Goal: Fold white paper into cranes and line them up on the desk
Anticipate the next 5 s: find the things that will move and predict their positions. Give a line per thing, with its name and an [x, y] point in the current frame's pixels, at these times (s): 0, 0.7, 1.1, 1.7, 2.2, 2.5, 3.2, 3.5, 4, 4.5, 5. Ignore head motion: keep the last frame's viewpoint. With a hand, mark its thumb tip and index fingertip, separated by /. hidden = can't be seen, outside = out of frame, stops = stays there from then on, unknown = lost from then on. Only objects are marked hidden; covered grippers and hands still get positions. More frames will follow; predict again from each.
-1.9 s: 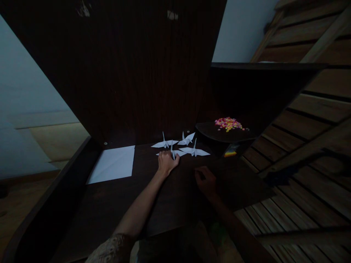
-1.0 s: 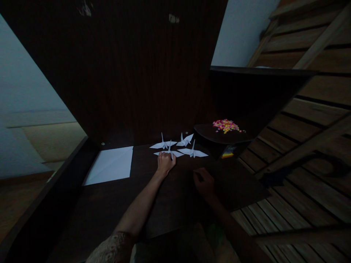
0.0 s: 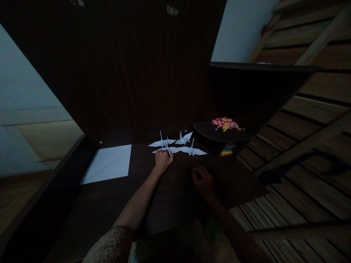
white paper sheet: [109, 164] [107, 164] [106, 164] [116, 182] [167, 210] [169, 213] [160, 195] [163, 183] [162, 183] [155, 183] [153, 180]
left hand: [171, 152]/[168, 154] [133, 159]/[124, 154] [129, 159]/[125, 161] [134, 173]/[136, 176] [161, 182]/[157, 186] [160, 182]/[158, 184] [149, 171]/[150, 173] [150, 168]/[150, 169] [164, 186]/[166, 172] [161, 200]/[163, 173] [161, 189]/[162, 170]
right hand: [195, 171]/[192, 171] [191, 174]/[188, 174] [190, 174]/[187, 174] [187, 177]/[184, 175] [180, 192]/[173, 180] [179, 195]/[170, 183] [178, 199]/[170, 182] [178, 191]/[171, 178] [182, 190]/[168, 182] [172, 192]/[161, 182] [168, 185]/[160, 176]

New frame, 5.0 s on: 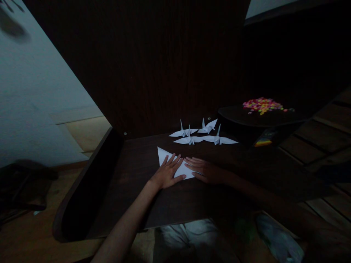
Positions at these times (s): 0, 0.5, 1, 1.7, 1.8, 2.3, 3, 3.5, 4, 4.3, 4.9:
white paper sheet: [177, 168] [175, 167] [174, 169] [173, 168] [172, 169] [173, 168] [175, 170] [172, 167] [167, 165] stops
left hand: [186, 178]/[185, 160] [186, 174]/[185, 159] [177, 161]/[171, 150] [172, 155]/[168, 146] [169, 154]/[167, 145] [161, 151]/[159, 148] [179, 162]/[180, 154] [178, 169]/[179, 158] [175, 168]/[186, 163] [182, 172]/[185, 162] [182, 176]/[184, 161]
right hand: [193, 174]/[183, 166] [190, 172]/[181, 162] [183, 171]/[178, 160] [183, 171]/[178, 160] [183, 172]/[177, 160] [186, 170]/[181, 163] [189, 167]/[180, 162] [196, 163]/[188, 162] [190, 167]/[187, 162] [194, 167]/[190, 163] [199, 168]/[191, 165]

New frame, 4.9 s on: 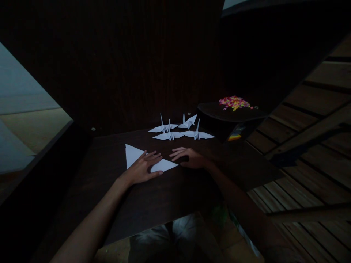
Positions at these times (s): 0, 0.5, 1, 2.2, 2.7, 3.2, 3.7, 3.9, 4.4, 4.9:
white paper sheet: [145, 163] [141, 172] [138, 178] [159, 175] [166, 172] [160, 173] [154, 171] [159, 168] stops
left hand: [162, 174]/[164, 158] [164, 173]/[163, 154] [162, 163]/[162, 164] [152, 164]/[151, 166] [159, 166]/[156, 168] [152, 176]/[150, 170] [154, 183]/[151, 174] [157, 184]/[158, 163] [161, 180]/[154, 166] [161, 179]/[154, 166]
right hand: [179, 164]/[171, 162] [174, 166]/[168, 160] [171, 165]/[167, 160] [177, 148]/[183, 151] [164, 164]/[161, 162] [158, 172]/[156, 161] [153, 163]/[150, 165] [162, 143]/[162, 139] [169, 136]/[167, 130] [171, 138]/[170, 135]

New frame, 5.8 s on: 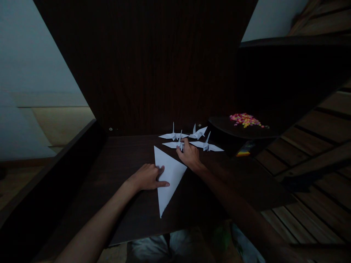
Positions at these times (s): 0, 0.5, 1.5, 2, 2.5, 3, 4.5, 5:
left hand: [170, 185]/[163, 172] [169, 185]/[163, 170] [172, 183]/[158, 177] [173, 180]/[168, 165] [172, 186]/[167, 162] [164, 172]/[156, 155] [158, 166]/[151, 156] [150, 159]/[146, 154]
right hand: [179, 147]/[181, 142] [181, 146]/[179, 141] [173, 167]/[171, 168] [173, 176]/[167, 167] [175, 189]/[174, 172] [173, 201]/[176, 176] [177, 215]/[172, 205] [176, 214]/[171, 205]

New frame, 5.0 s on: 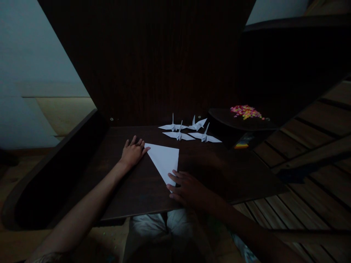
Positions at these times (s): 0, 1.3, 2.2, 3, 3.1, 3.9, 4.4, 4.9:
white paper sheet: [165, 161] [164, 161] [165, 163] [128, 187] [136, 186] [143, 189] stops
left hand: [149, 148]/[145, 143] [157, 166]/[147, 146] [173, 174]/[175, 172] [167, 154]/[159, 161] [168, 152]/[161, 157] [166, 156]/[163, 160] [166, 154]/[165, 156] [165, 155]/[165, 156]
right hand: [171, 196]/[167, 188] [172, 204]/[167, 182] [178, 166]/[177, 169] [167, 149]/[167, 150] [166, 147]/[167, 148] [168, 153]/[167, 153] stops

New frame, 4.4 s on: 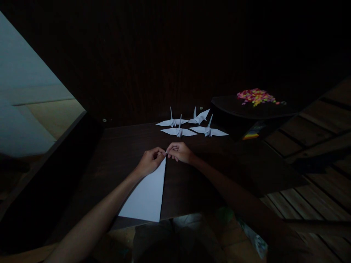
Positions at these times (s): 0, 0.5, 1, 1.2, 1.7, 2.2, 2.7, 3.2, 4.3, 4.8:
white paper sheet: [145, 195] [145, 196] [146, 196] [146, 196] [145, 196] [147, 189] [148, 191] [146, 190] [150, 189] [155, 176]
left hand: [166, 154]/[165, 156] [165, 155]/[165, 156] [165, 156]/[167, 157] [165, 155]/[166, 156] [165, 155]/[165, 158] [161, 149]/[161, 151] [158, 155]/[163, 148] [155, 155]/[161, 150] [166, 168]/[168, 159] [176, 184]/[179, 160]
right hand: [167, 153]/[168, 153] [167, 154]/[168, 155] [166, 155]/[169, 156] [170, 152]/[172, 153] [175, 153]/[177, 156] [179, 150]/[186, 153] [181, 143]/[179, 143] [176, 155]/[178, 156] [227, 146]/[227, 141] [184, 158]/[181, 156]

